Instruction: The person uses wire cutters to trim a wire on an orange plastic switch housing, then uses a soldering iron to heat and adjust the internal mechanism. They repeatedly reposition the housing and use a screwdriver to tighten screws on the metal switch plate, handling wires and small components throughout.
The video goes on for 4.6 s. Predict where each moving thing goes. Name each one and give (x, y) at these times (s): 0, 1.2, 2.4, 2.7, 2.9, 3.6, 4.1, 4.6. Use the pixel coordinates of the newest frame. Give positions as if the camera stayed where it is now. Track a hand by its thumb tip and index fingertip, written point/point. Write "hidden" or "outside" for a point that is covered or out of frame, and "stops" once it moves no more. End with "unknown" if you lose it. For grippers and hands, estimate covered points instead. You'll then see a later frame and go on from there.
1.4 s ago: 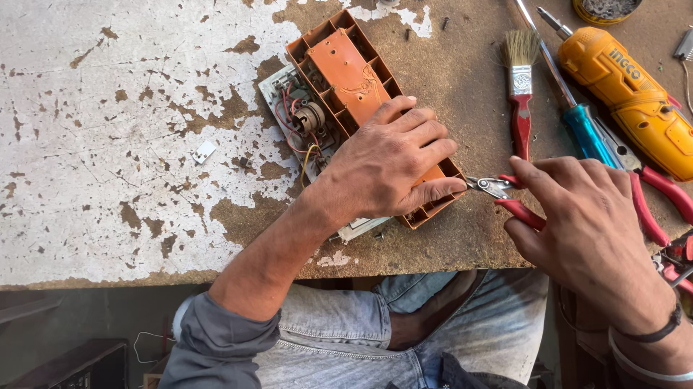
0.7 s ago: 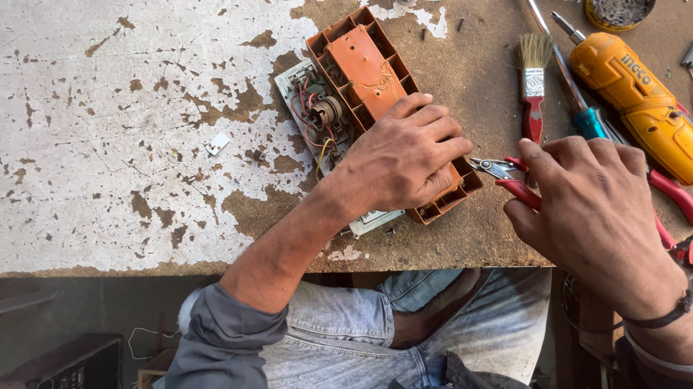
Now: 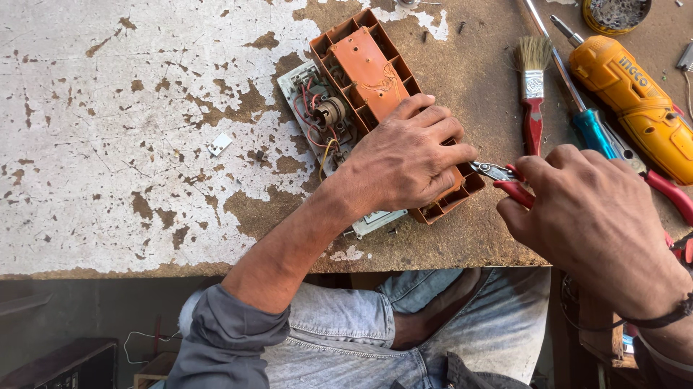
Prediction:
red-handled wire cutters: (506, 176) (503, 174) (500, 176) (498, 171) (497, 171) (491, 166) (493, 168) (489, 162)
left hand: (462, 176)/(473, 152) (462, 175)/(469, 149) (459, 170)/(469, 145) (460, 173)/(467, 139) (458, 172)/(466, 138) (462, 172)/(478, 107) stops
right hand: (502, 203)/(534, 178) (498, 203)/(518, 161) (499, 193)/(513, 173) (494, 195)/(515, 149) (493, 193)/(516, 159) (488, 189)/(518, 142) (492, 184)/(510, 159) (483, 186)/(515, 153)

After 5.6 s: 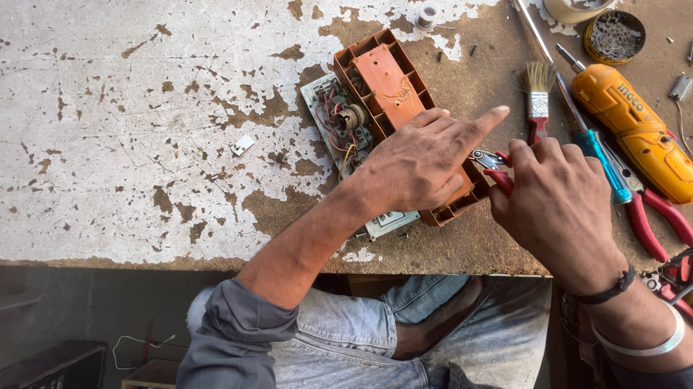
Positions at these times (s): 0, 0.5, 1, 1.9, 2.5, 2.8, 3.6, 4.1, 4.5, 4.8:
red-handled wire cutters: (498, 164) (496, 164) (498, 160) (497, 159) (494, 157) (493, 152) (492, 150) (490, 147) (489, 146) (488, 139)
left hand: (465, 169)/(500, 105) (458, 166)/(498, 94) (460, 164)/(498, 92) (460, 160)/(492, 89) (458, 157)/(489, 87) (456, 151)/(485, 84) (454, 142)/(487, 84) (450, 141)/(485, 85) (449, 138)/(488, 81) (446, 144)/(490, 83)
right hand: (497, 187)/(519, 154) (493, 175)/(514, 177) (493, 183)/(519, 150) (495, 179)/(515, 164) (484, 169)/(515, 173) (481, 176)/(516, 151) (489, 170)/(513, 156) (492, 158)/(497, 137) (482, 155)/(489, 133) (500, 148)/(483, 113)

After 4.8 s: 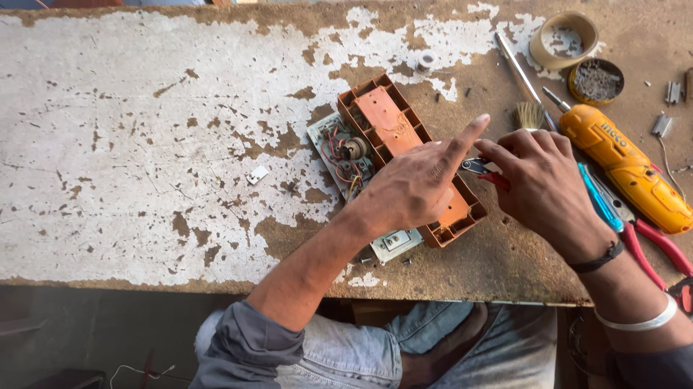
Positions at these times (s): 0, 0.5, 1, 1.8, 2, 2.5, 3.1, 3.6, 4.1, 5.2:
red-handled wire cutters: (486, 170) (488, 169) (486, 169) (538, 196) stops
red and black soldering iron: hidden hidden hidden hidden hidden hidden hidden hidden (526, 191) (518, 207)
left hand: (447, 173)/(483, 119) (446, 175)/(482, 119) (446, 177)/(481, 118) (454, 164)/(438, 165) (456, 172)/(432, 178) (473, 177)/(443, 169) (412, 150)/(412, 107) (302, 78)/(311, 65) (362, 117)/(376, 93) (366, 115)/(375, 103)
right hand: (497, 177)/(479, 145) (490, 177)/(473, 151) (489, 172)/(479, 153) (525, 217)/(546, 189) (551, 215)/(559, 206) (661, 247)/(671, 242) (653, 233)/(659, 230) (650, 207)/(650, 206) (546, 203)/(546, 194) (533, 225)/(527, 204)

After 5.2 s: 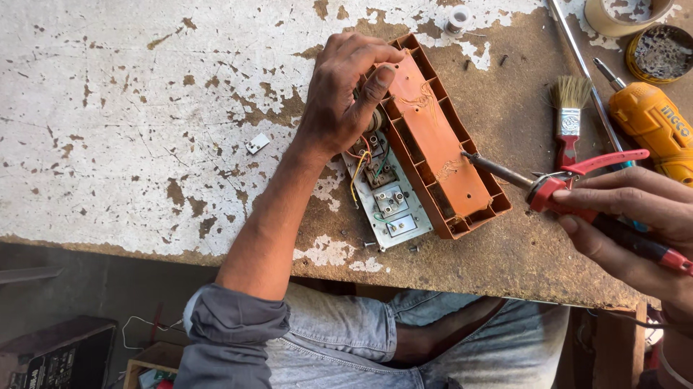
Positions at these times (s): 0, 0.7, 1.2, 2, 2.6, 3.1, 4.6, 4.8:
red and black soldering iron: (550, 197) (542, 200) (567, 199) (543, 195) (537, 195) (543, 187) (549, 184) (550, 185)
right hand: (564, 219)/(561, 195) (559, 233)/(549, 206) (577, 233)/(569, 203) (563, 225)/(552, 200) (552, 225)/(540, 198) (572, 221)/(559, 190) (567, 216)/(560, 183) (568, 218)/(560, 183)

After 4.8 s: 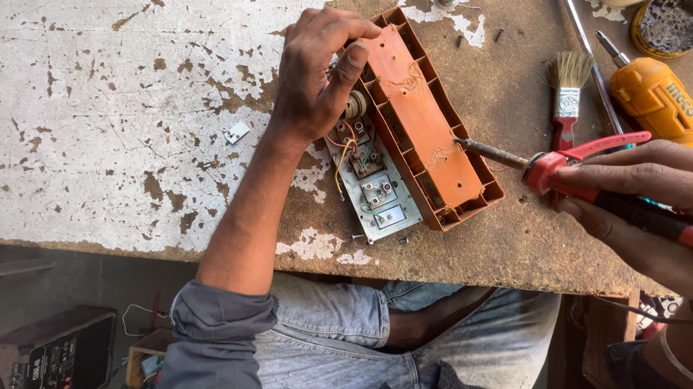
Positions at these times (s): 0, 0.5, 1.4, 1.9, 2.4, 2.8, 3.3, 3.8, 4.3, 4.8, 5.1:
left hand: (356, 56)/(374, 36) (354, 57)/(372, 35) (356, 61)/(374, 40) (436, 152)/(436, 129) (425, 148)/(422, 112) stops

